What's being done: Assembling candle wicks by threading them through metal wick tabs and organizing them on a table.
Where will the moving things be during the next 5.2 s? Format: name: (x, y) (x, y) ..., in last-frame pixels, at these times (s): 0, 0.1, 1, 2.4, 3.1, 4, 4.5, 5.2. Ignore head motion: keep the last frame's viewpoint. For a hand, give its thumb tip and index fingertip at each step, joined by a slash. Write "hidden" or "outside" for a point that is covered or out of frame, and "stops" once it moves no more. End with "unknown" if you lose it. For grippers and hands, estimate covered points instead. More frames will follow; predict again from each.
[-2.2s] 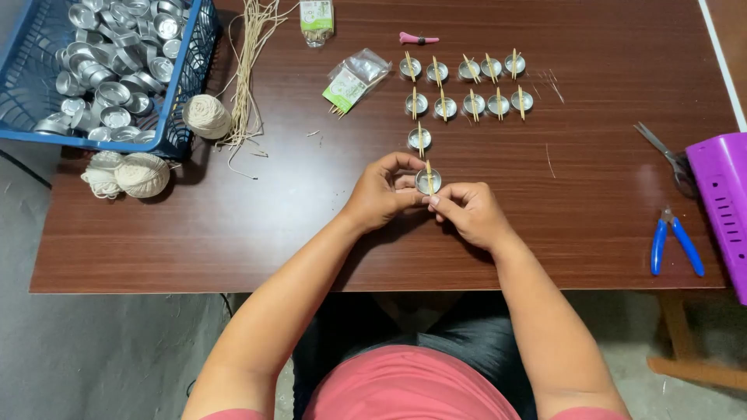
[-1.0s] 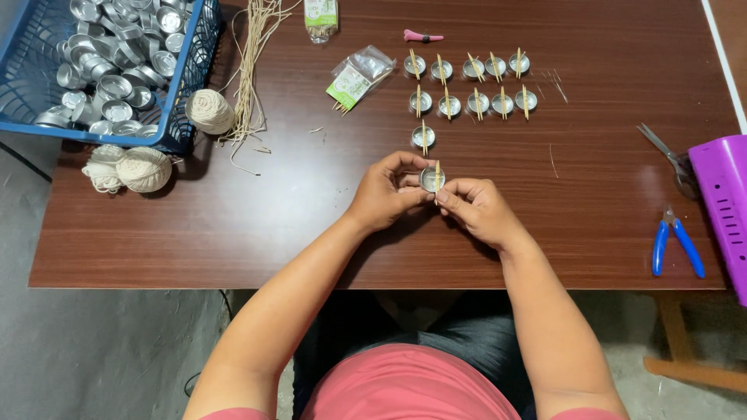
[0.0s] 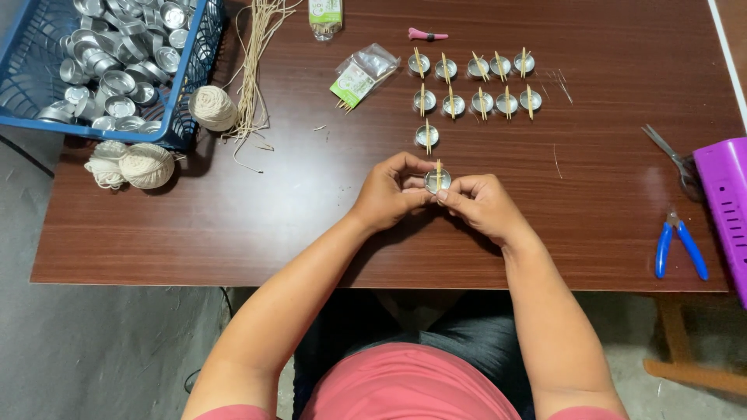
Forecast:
metal tealight cup with toothpick wick holder: (438, 181) (437, 181) (442, 180) (460, 137) stops
left hand: (439, 200)/(431, 168) (438, 200)/(430, 169) (441, 191)/(427, 162) (430, 194)/(428, 172) (429, 192)/(426, 172) (346, 119)/(345, 119) (147, 111)/(123, 109) (128, 95)/(122, 79)
right hand: (435, 194)/(444, 208) (436, 192)/(445, 207) (432, 189)/(447, 165) (452, 151)/(469, 129) (450, 156)/(478, 124) (557, 136)/(552, 132) (549, 137)/(545, 137) (549, 139)/(545, 138)

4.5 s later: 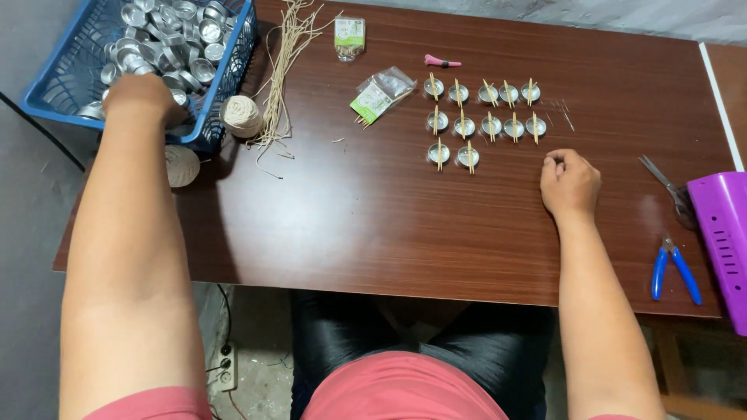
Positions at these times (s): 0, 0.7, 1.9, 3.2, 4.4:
pair of wooden toothpicks: hidden hidden hidden (346, 112) (463, 203)
left hand: (177, 115)/(155, 111) (160, 98)/(156, 84) (353, 124)/(351, 114) (330, 125)/(322, 124) (461, 208)/(465, 200)
right hand: (552, 161)/(549, 161) (552, 162)/(548, 161) (548, 165)/(548, 161) (548, 165)/(549, 162) (461, 208)/(458, 211)

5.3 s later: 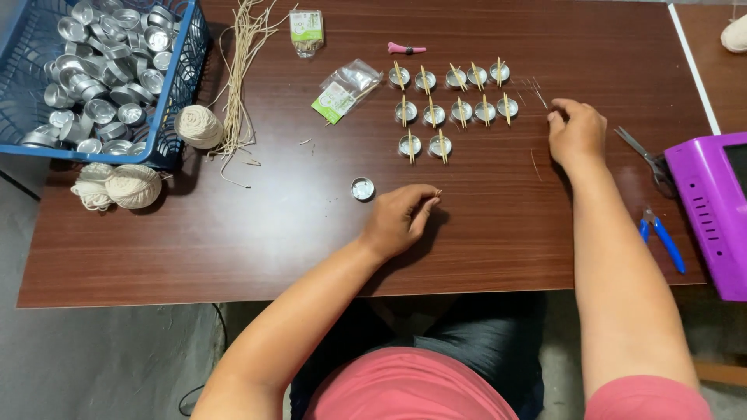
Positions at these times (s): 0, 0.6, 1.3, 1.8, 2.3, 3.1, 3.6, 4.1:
short piece of wick string: (305, 141) (305, 141) (305, 141) (305, 141) (350, 158) (431, 189) (427, 203) (427, 201)
thin piece of wire: (535, 165) (535, 180) hidden hidden hidden hidden hidden hidden
left hand: (434, 198)/(439, 194) (438, 198)/(440, 194) (440, 202)/(443, 200) (381, 158)/(382, 148) (300, 141)/(298, 143) (428, 193)/(425, 179) (429, 204)/(430, 172) (430, 203)/(433, 180)
right hand: (556, 115)/(555, 104) (536, 184)/(533, 176) (496, 201)/(501, 181) (436, 199)/(430, 198) (428, 205)/(421, 207) (442, 211)/(440, 201) (439, 209)/(441, 201) (430, 209)/(433, 202)

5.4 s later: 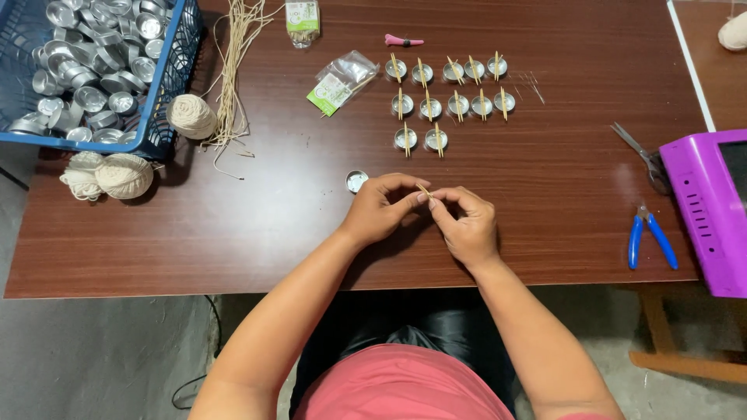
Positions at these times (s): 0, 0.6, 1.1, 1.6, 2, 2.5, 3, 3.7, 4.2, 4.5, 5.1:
pair of wooden toothpicks: (427, 194) (423, 195) (418, 193) (419, 194) (423, 187) (429, 177) (421, 179) (423, 182) stops
short piece of wick string: (426, 196) (422, 195) (419, 194) (421, 195) (425, 188) (429, 180) (421, 181) stops
left hand: (428, 198)/(430, 186) (423, 190)/(422, 191) (418, 185)/(418, 187) (421, 189)/(422, 188) (428, 195)/(424, 182) (429, 188)/(430, 182) (424, 186)/(431, 186) (423, 192)/(428, 198) stops
right hand: (430, 199)/(429, 196) (426, 200)/(423, 197) (428, 206)/(423, 210) (425, 208)/(422, 216) (430, 203)/(425, 207) (436, 195)/(430, 198) (448, 198)/(444, 192) (477, 288)/(471, 267) (490, 294)/(474, 292) (487, 299)/(480, 297) (483, 284)/(484, 285)

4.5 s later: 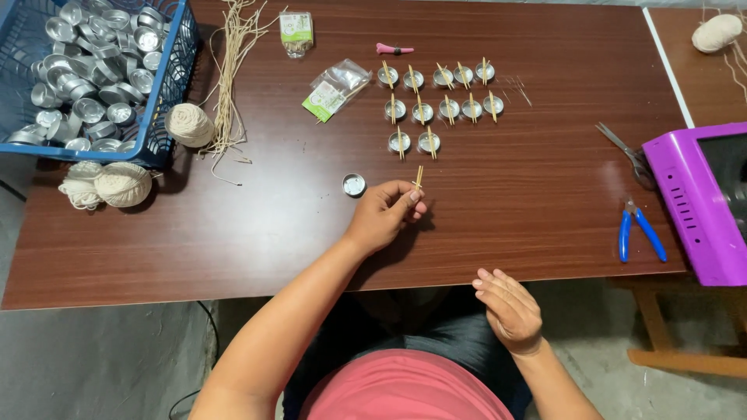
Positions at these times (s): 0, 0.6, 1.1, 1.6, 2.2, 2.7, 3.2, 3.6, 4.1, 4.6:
pair of wooden toothpicks: (418, 183) (420, 184) (421, 186) (429, 195) (431, 195) (431, 194) (429, 193) (425, 189) stops
short piece of wick string: (418, 184) (419, 186) (420, 187) (428, 196) (428, 198) hidden hidden hidden hidden hidden
thin piece of wire: hidden hidden hidden (439, 192) hidden hidden hidden (427, 201) (433, 194) (428, 194)
left hand: (417, 193)/(423, 199) (420, 194)/(425, 197) (419, 194)/(425, 198) (426, 204)/(432, 208) (425, 204)/(429, 211) (425, 201)/(427, 188) (419, 200)/(432, 186) (413, 198)/(426, 184) (411, 196)/(422, 184) (409, 194)/(419, 183)
right hand: (484, 295)/(477, 293) (480, 280)/(481, 281) (481, 275)/(482, 274) (438, 191)/(433, 187) (430, 197)/(426, 195) (430, 194)/(426, 193) (429, 194)/(426, 193) (429, 205)/(438, 167) (439, 196)/(433, 188) (433, 197)/(428, 193)

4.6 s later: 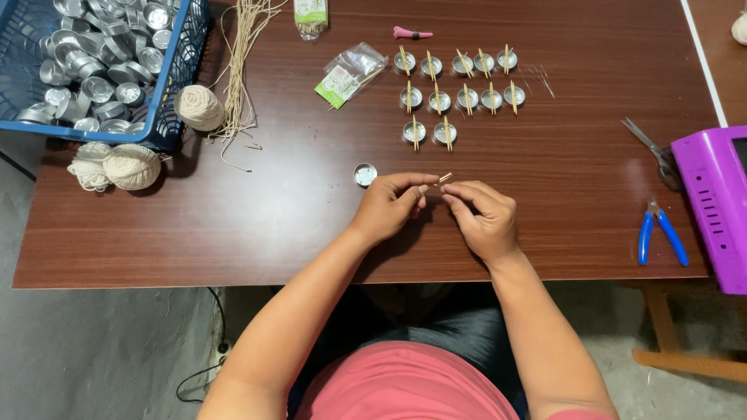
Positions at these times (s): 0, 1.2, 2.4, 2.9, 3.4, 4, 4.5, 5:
pair of wooden toothpicks: (438, 182) (445, 198) (442, 189) (448, 197) (449, 195) (449, 194) (441, 186) (441, 197)
thin piece of wire: (442, 189) (449, 196) (446, 192) (449, 194) (462, 199) (448, 196) stops
left hand: (422, 188)/(432, 177) (431, 207)/(447, 199) (425, 192)/(437, 186) (427, 207)/(446, 201) (430, 198)/(442, 194) (433, 196)/(444, 193) (422, 190)/(434, 186) (429, 196)/(439, 192)
right hand: (448, 192)/(443, 188) (449, 191)/(447, 190) (446, 191)/(447, 190) (451, 193)/(448, 195) (463, 196)/(463, 177) (444, 195)/(444, 198) (451, 201)/(454, 187) (442, 197)/(443, 189)

